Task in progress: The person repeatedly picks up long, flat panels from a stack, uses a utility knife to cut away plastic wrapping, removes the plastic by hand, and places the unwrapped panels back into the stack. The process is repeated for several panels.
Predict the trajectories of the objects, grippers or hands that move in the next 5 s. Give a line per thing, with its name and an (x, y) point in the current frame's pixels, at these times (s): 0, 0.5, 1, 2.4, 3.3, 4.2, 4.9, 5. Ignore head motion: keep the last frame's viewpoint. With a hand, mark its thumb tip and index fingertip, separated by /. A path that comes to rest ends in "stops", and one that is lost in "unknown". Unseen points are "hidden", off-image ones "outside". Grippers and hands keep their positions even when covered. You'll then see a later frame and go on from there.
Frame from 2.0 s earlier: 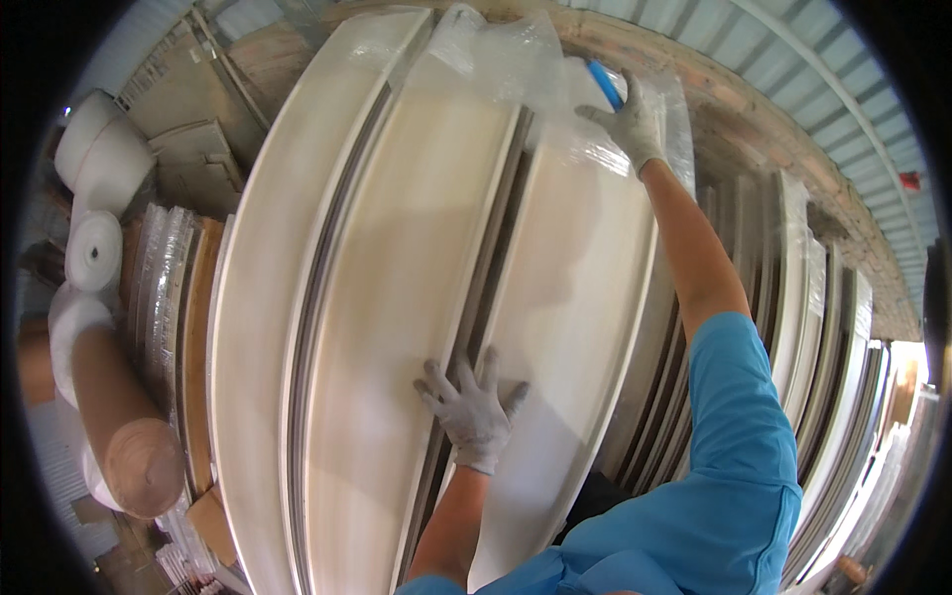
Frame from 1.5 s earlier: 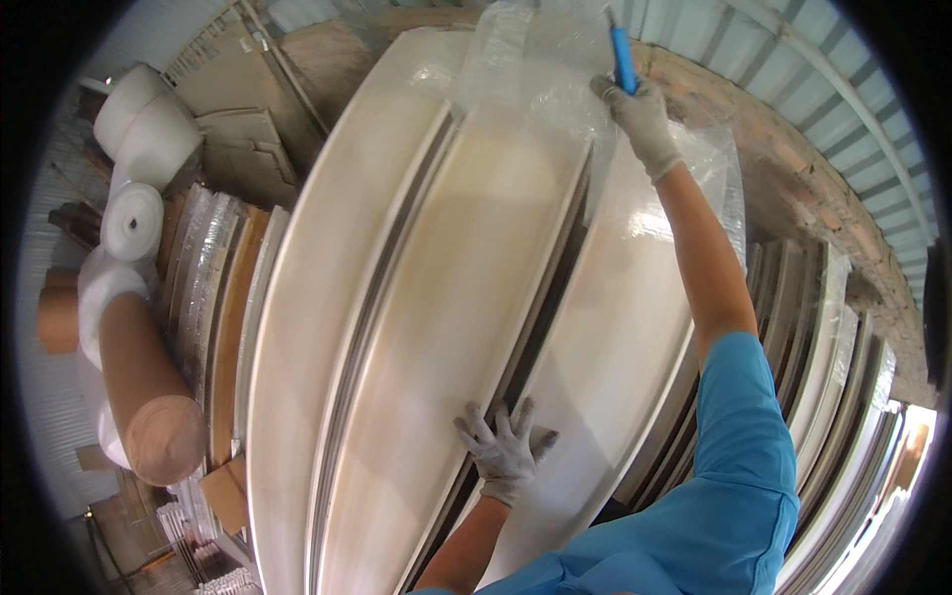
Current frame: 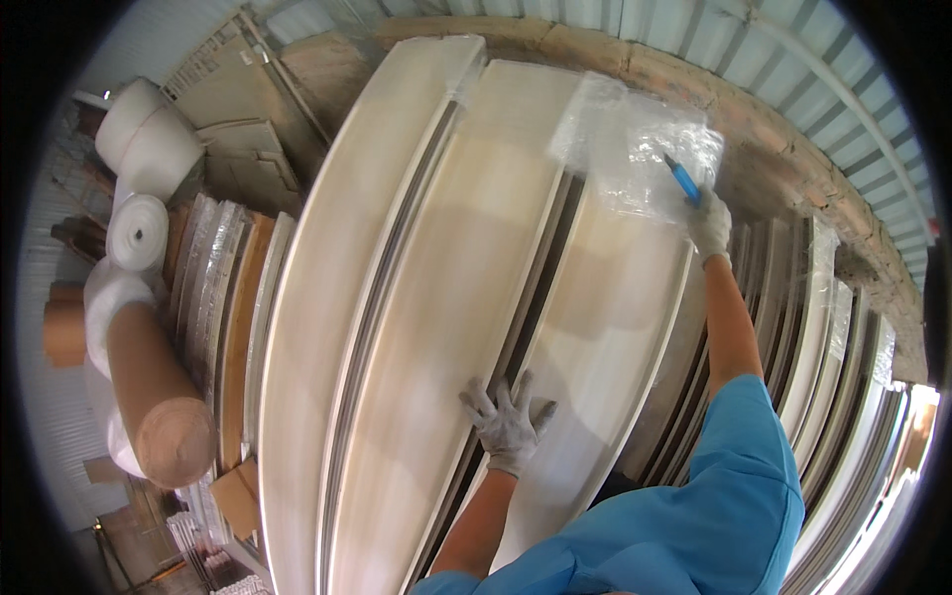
blue utility knife: (684, 180) (679, 362) (578, 138) (648, 172) (666, 233) (754, 280) (703, 479) (717, 485)
crumpled clear plastic wrap: (632, 149) (639, 351) (496, 307) (504, 303) (496, 302) (473, 294) (637, 466) (652, 472)
left hand: (552, 406)/(523, 374) (631, 410)/(628, 369) (469, 350)/(453, 346) (479, 349)/(458, 340) (472, 343)/(449, 337) (447, 345)/(433, 334) (616, 500)/(619, 490) (621, 506)/(622, 479)
right hand: (688, 199)/(695, 195) (643, 409)/(641, 398) (583, 152)/(585, 133) (646, 186)/(647, 165) (668, 252)/(669, 220) (740, 288)/(742, 288) (664, 521)/(697, 454) (685, 512)/(713, 463)

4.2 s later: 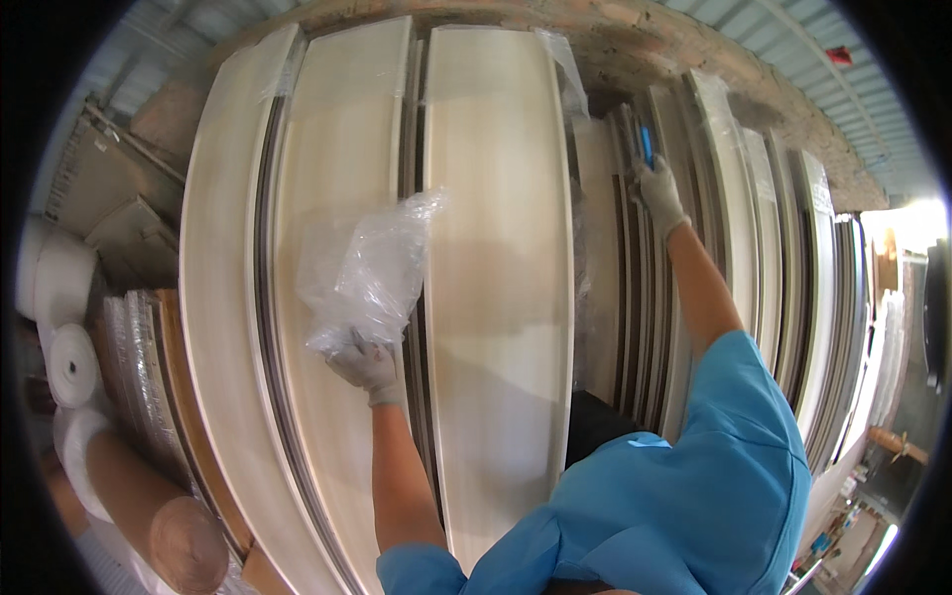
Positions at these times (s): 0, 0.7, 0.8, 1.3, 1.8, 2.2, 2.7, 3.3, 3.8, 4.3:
blue utility knife: (647, 146) (675, 358) (694, 358) (717, 258) (643, 331) (576, 462) (458, 510) (479, 544) stops
crumpled clear plastic wrap: (367, 271) (592, 366) (611, 365) (665, 232) (603, 294) stops
left hand: (359, 331)/(343, 326) (590, 416)/(588, 405) (598, 421)/(585, 392) (501, 483)/(468, 470) (484, 529)/(457, 522) (503, 573)/(475, 575) (517, 569)/(489, 571) outside outside outside
right hand: (635, 158)/(638, 159) (652, 418)/(656, 334) (671, 400)/(678, 337) (677, 272)/(710, 256) (651, 341)/(639, 325) (580, 472)/(570, 461) (475, 516)/(464, 503) (487, 546)/(483, 540) (499, 540)/(490, 540) (488, 548)/(488, 541)

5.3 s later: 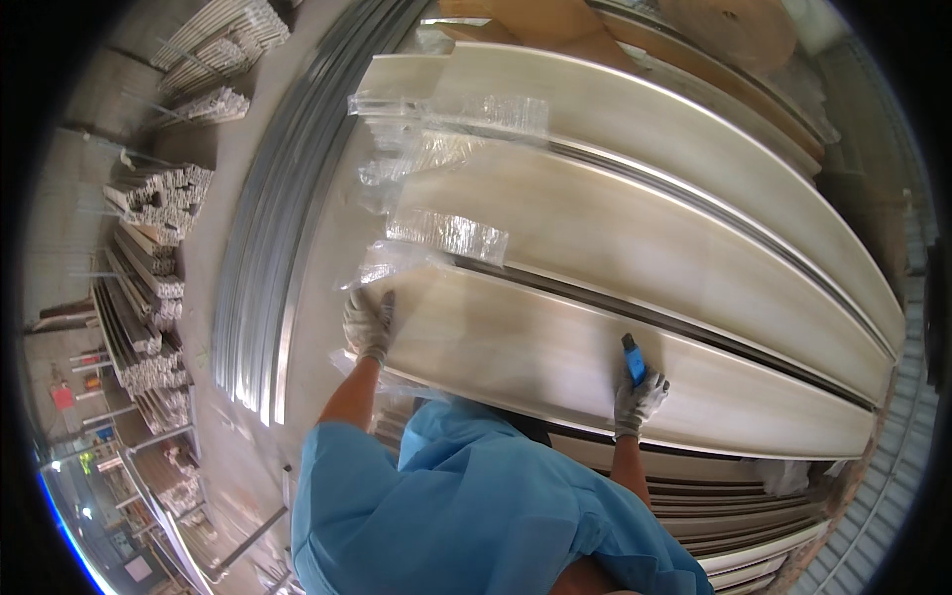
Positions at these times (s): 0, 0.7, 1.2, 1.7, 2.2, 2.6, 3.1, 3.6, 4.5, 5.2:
blue utility knife: (635, 361) (644, 434) (530, 453) (479, 432) (428, 451) (428, 474) (440, 467) (451, 478) (442, 491) (605, 582)
left hand: (390, 295)/(361, 288) (395, 293)/(404, 298) (392, 291)/(405, 281) (405, 277)/(411, 282) (415, 258)/(416, 266) (412, 248)/(413, 256) (391, 255)/(394, 264) (369, 324)/(375, 322) (385, 351)/(416, 359) (485, 391)/(517, 376)
right hand: (630, 370)/(644, 368) (630, 411)/(623, 415) (520, 436)/(513, 436) (469, 417)/(469, 420) (414, 442)/(416, 439) (419, 466)/(421, 461) (426, 454)/(440, 458) (435, 472)/(448, 469) (430, 484)/(435, 478) (592, 572)/(599, 584)

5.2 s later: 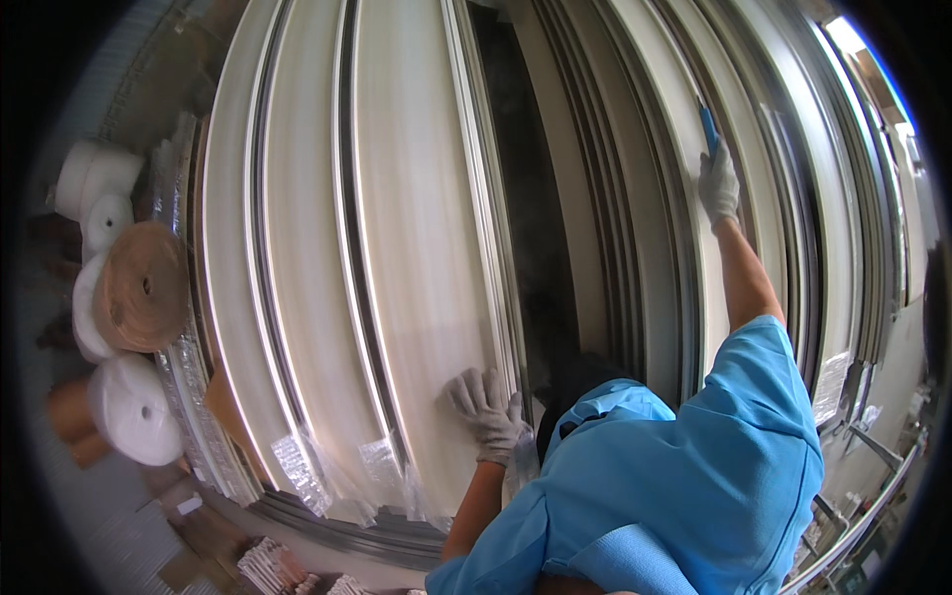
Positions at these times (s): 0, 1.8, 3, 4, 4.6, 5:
blue utility knife: (710, 131) outside outside outside outside outside
left hand: (518, 395)/(491, 372) (439, 82)/(421, 64) outside outside stops
right hand: (703, 156)/(716, 137) outside/(632, 0) outside outside outside outside

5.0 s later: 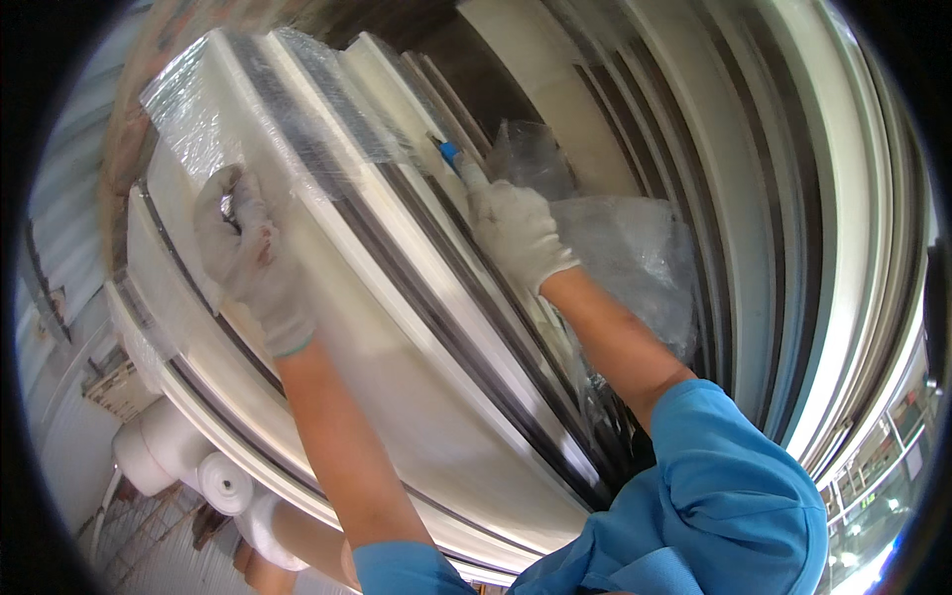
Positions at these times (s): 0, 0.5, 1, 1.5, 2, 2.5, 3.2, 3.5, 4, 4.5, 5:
blue utility knife: (451, 155) (358, 46) (442, 158) (506, 170) (360, 54) (359, 57) (384, 41) (318, 11) (294, 6) (291, 7) (430, 78)
left hand: (245, 179)/(238, 169) (253, 178)/(246, 167) (254, 175)/(249, 160) (240, 187)/(232, 174) (227, 201)/(220, 181) (234, 194)/(227, 160) (235, 173)/(232, 162) (239, 123)/(241, 160) (243, 119)/(244, 157) (240, 120)/(244, 156) (237, 114)/(246, 154)
right hand: (485, 201)/(471, 160) (359, 65)/(371, 51) (473, 204)/(461, 171) (522, 208)/(517, 171) (372, 69)/(366, 42) (374, 70)/(362, 62) (376, 59)/(376, 48) (291, 51)/(311, 41) (272, 48)/(280, 40) (277, 47)/(284, 46) (416, 109)/(420, 82)

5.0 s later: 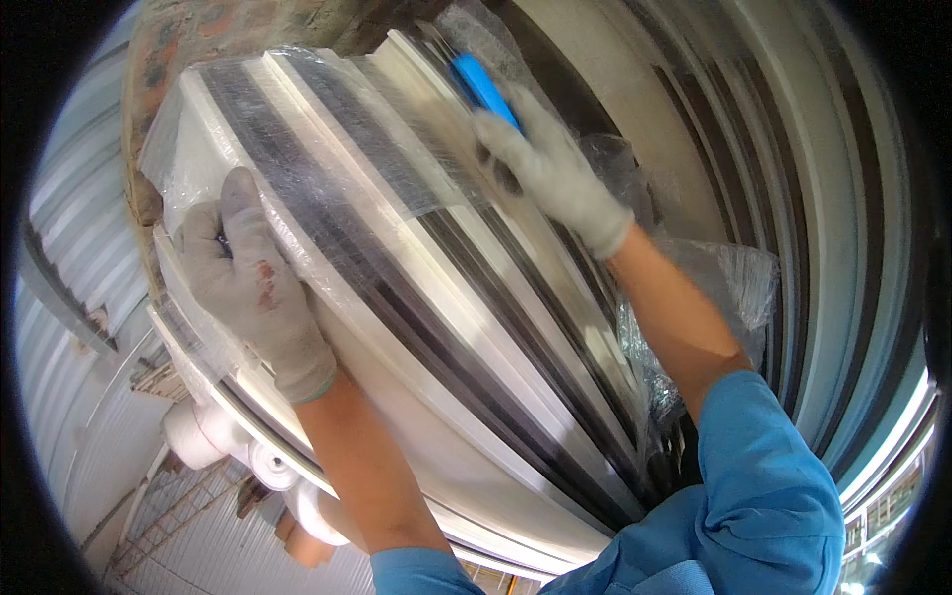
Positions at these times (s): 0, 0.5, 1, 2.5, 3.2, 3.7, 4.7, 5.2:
blue utility knife: (483, 92) (533, 238) (528, 240) (569, 130) (450, 103) (394, 67) (372, 62) (417, 104)
clear plastic wrap band: (260, 149) (264, 150) (265, 147) (266, 151) (316, 147) (305, 151) (301, 178) (304, 180)
left hand: (236, 179)/(259, 221) (233, 188)/(243, 185) (233, 191)/(242, 186) (251, 195)/(257, 183) (318, 83)/(314, 44) (316, 59)/(291, 53) (282, 43)/(277, 41) (292, 38)/(288, 36)
right hand: (469, 137)/(471, 93) (554, 264)/(545, 222) (542, 260)/(530, 216) (583, 162)/(583, 120) (459, 129)/(459, 72) (405, 90)/(399, 48) (390, 73)/(361, 46) (453, 132)/(426, 98)

